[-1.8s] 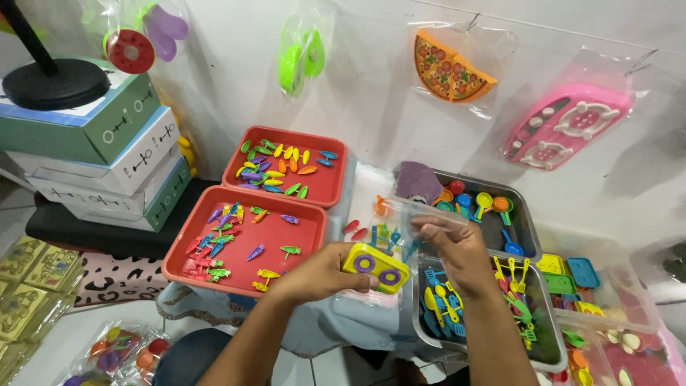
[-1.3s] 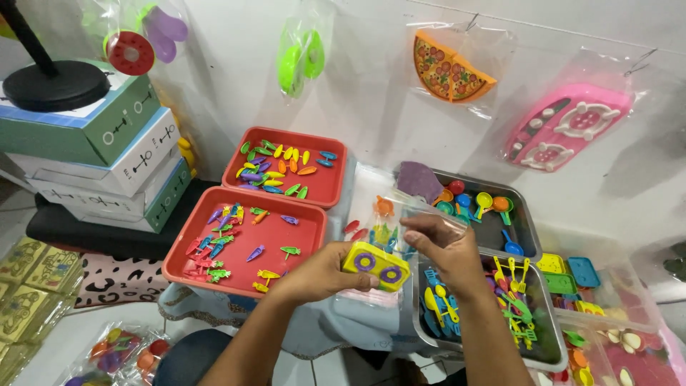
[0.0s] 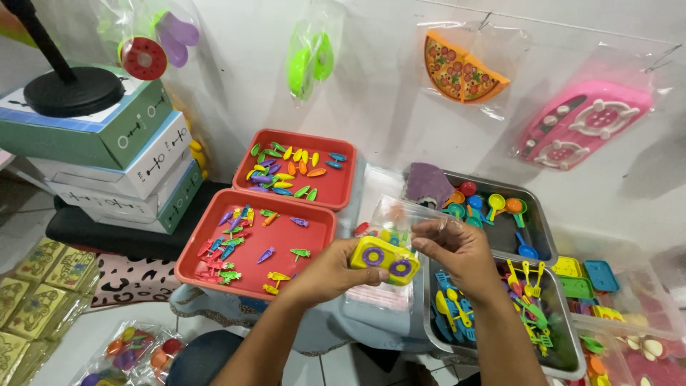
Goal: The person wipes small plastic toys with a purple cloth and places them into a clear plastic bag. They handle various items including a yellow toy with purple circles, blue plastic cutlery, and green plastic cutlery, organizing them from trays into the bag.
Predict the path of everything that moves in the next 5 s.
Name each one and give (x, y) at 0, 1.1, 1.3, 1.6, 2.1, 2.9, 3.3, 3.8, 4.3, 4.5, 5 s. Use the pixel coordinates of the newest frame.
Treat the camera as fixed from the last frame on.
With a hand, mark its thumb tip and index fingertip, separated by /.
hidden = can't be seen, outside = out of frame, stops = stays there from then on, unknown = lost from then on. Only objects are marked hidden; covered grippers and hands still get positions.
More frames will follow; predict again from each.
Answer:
clear plastic bag: (397, 236) (403, 232) (402, 232) (404, 231) (407, 242) (419, 230) (422, 229) (421, 229) (419, 232) (399, 241) (373, 242)
yellow toy stove with purple circles: (386, 262) (386, 258) (387, 258) (387, 261) (394, 264) (402, 264) (401, 264) (400, 262) (405, 263) (390, 274) (379, 286)
left hand: (386, 279)/(382, 265) (384, 273)/(385, 258) (384, 271)/(384, 257) (385, 276)/(384, 262) (394, 285)/(395, 238) (383, 257)/(397, 243) (386, 258)/(399, 246) (381, 253)/(392, 250) (389, 261)/(395, 237) (385, 252)/(392, 225) (361, 224)/(373, 220)
right hand: (418, 245)/(418, 230) (424, 240)/(425, 220) (423, 238)/(425, 221) (430, 233)/(427, 216) (426, 238)/(412, 225) (437, 229)/(428, 208) (435, 228)/(426, 213) (434, 229)/(426, 215) (428, 233)/(419, 217) (407, 249)/(397, 223) (387, 291)/(375, 254)

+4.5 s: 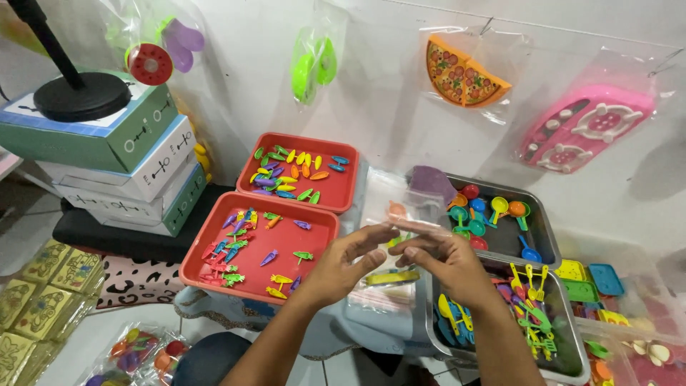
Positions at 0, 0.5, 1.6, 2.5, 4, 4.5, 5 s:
clear plastic bag: (401, 244) (375, 246) (372, 247) (369, 246) (382, 254) (374, 259) (392, 270)
yellow toy stove with purple circles: (392, 278) (381, 290) (371, 292) (371, 291) (375, 290) (370, 294) (373, 299)
small green plastic toy piece: (392, 238) (392, 238) (392, 238) (392, 238) (400, 241) (446, 242) (415, 244)
left hand: (387, 255)/(394, 228) (363, 228)/(375, 224) (356, 221)/(367, 213) (357, 220)/(363, 208) (389, 248)/(390, 235) (384, 248)/(389, 238) (408, 275)/(410, 261)
right hand: (409, 253)/(399, 227) (389, 294)/(376, 257) (410, 245)/(403, 228) (405, 234)/(409, 226) (405, 251)/(407, 228) (462, 259)/(473, 243) (425, 249)/(436, 237)

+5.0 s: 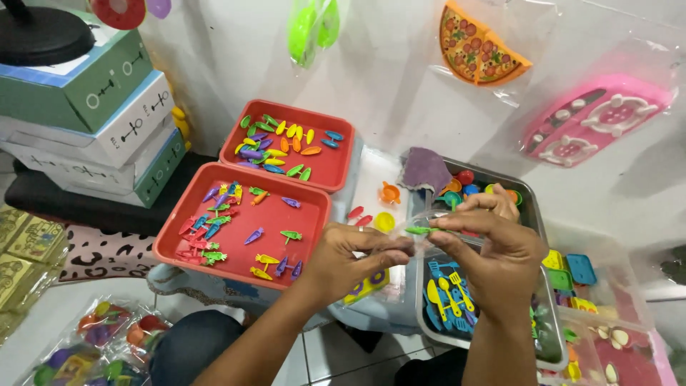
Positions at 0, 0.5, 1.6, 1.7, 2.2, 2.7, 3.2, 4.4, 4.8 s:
clear plastic bag: (388, 255) (386, 258) (381, 256) (382, 256) (384, 255) (382, 254) (389, 256) (408, 229) (419, 210)
yellow toy stove with purple circles: (367, 285) (368, 284) (367, 280) (367, 280) (366, 281) (364, 282) (368, 286) (384, 273) (390, 275)
small green plastic toy piece: (419, 229) (425, 232) (393, 233) (394, 231) (408, 231) (410, 234) (403, 241) (392, 238) (397, 239)
left hand: (406, 261)/(409, 246) (403, 262)/(408, 244) (397, 252)/(399, 236) (397, 252)/(399, 235) (397, 261)/(400, 240) (398, 258)/(399, 234) (395, 257)/(401, 241) (393, 259)/(397, 249) (394, 268)/(400, 257)
right hand: (427, 234)/(441, 222) (429, 231)/(440, 218) (408, 232)/(411, 225) (410, 229)/(414, 225) (422, 228)/(425, 224) (424, 235)/(423, 224) (414, 247)/(411, 236) (411, 236)/(408, 217) (421, 224)/(417, 216)

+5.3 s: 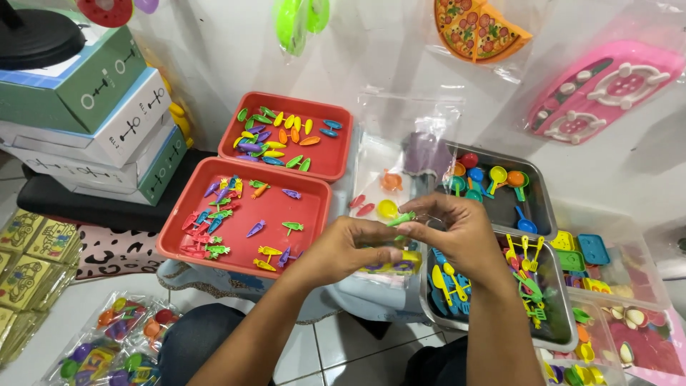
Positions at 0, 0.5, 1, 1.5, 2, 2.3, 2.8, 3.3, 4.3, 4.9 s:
clear plastic bag: (402, 188) (381, 184) (398, 215) (394, 225) (394, 229) (394, 216) (397, 219) (404, 209) (366, 215) (362, 209)
yellow toy stove with purple circles: (392, 263) (387, 263) (393, 260) (392, 258) (393, 252) (392, 245) (391, 237) (394, 237) (364, 251) (356, 254)
small green plastic toy piece: (402, 220) (388, 216) (395, 228) (391, 232) (387, 241) (385, 227) (375, 232) (380, 230) (353, 257) (346, 262)
left hand: (394, 256)/(400, 242) (391, 252)/(397, 235) (388, 258)/(399, 236) (389, 270)/(397, 235) (387, 268)/(394, 242) (386, 261)/(390, 236) (388, 260)/(391, 236) (387, 237)/(388, 238) (372, 203)/(379, 191) (364, 200)/(373, 185)
right hand: (409, 220)/(407, 208) (403, 230)/(401, 214) (410, 226)/(405, 210) (413, 228)/(409, 217) (404, 234)/(403, 225) (404, 226)/(412, 205) (392, 236)/(399, 210) (421, 195)/(414, 194) (396, 200)/(394, 195) (383, 201)/(377, 190)

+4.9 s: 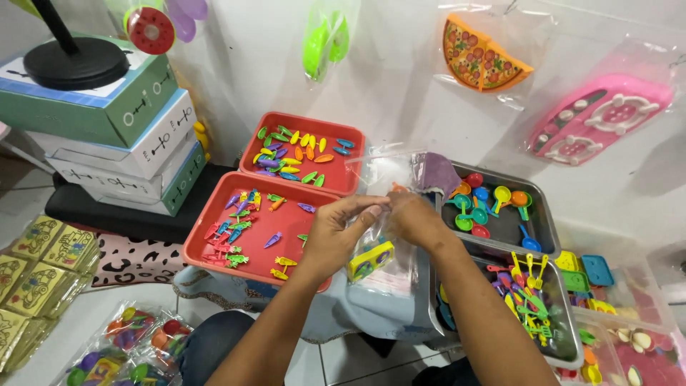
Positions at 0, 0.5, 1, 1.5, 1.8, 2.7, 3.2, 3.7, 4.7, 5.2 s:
clear plastic bag: (377, 220) (374, 215) (389, 232) (384, 224) (398, 249) (385, 268) (390, 267) (389, 265) (409, 234) (417, 225)
yellow toy stove with purple circles: (371, 261) (370, 256) (385, 271) (379, 268) (392, 279) (375, 304) (376, 304) (375, 302) (389, 282) (392, 266)
small green plastic toy piece: (362, 268) (363, 265) hidden hidden hidden (363, 308) (365, 307) (364, 305) (375, 283) (379, 268)
small red plastic toy piece: hidden (459, 219) (416, 231) (410, 222) (483, 214) (443, 214) (457, 212) (429, 231) (415, 225) (412, 222)
left hand: (379, 211)/(388, 198) (378, 208)/(386, 196) (400, 234)/(405, 222) (397, 230)/(402, 217) (412, 257)/(421, 256) (411, 249)/(415, 241) (412, 257)/(415, 247) (412, 248)/(413, 242) (410, 248)/(411, 246) (401, 252)/(403, 244)
right hand: (393, 215)/(388, 205) (467, 224)/(459, 221) (421, 245)/(417, 229) (415, 240)/(418, 227) (488, 230)/(495, 213) (450, 222)/(450, 209) (463, 221)/(462, 209) (447, 231)/(446, 206) (426, 225)/(426, 211) (439, 215)/(438, 199)

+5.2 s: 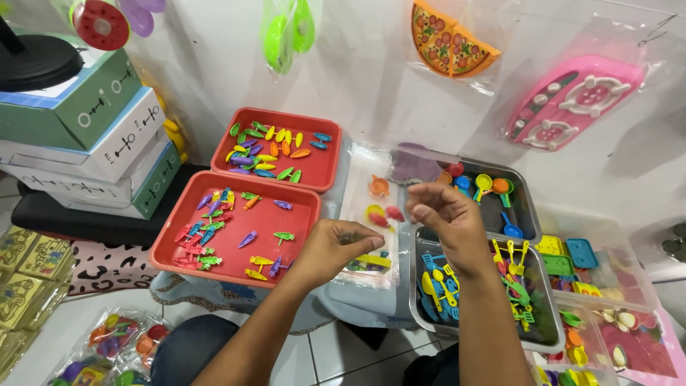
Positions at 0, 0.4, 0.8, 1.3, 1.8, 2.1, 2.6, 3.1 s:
clear plastic bag: (392, 220) (397, 220) (397, 218) (405, 208) (404, 207) (404, 206) (402, 203) (393, 212)
small green plastic toy piece: (355, 266) (358, 270) (357, 268) (360, 268) (360, 267) (361, 268) (359, 259) (356, 251)
small red plastic toy piece: (386, 217) (390, 223) (393, 227) (392, 223) (391, 240) (391, 238) (383, 235) (382, 240)
left hand: (377, 249)/(379, 240) (385, 251)/(385, 241) (384, 249)/(385, 234) (379, 257)/(383, 246) (381, 255)/(380, 241) (382, 262)/(380, 236) (378, 259)/(376, 232) (374, 270)/(380, 226)
right hand: (414, 208)/(412, 192) (411, 210)/(411, 200) (407, 213)/(403, 207) (410, 213)/(406, 206) (404, 221)/(400, 208) (398, 228)/(396, 219) (398, 229)/(395, 222) (399, 233)/(396, 225)

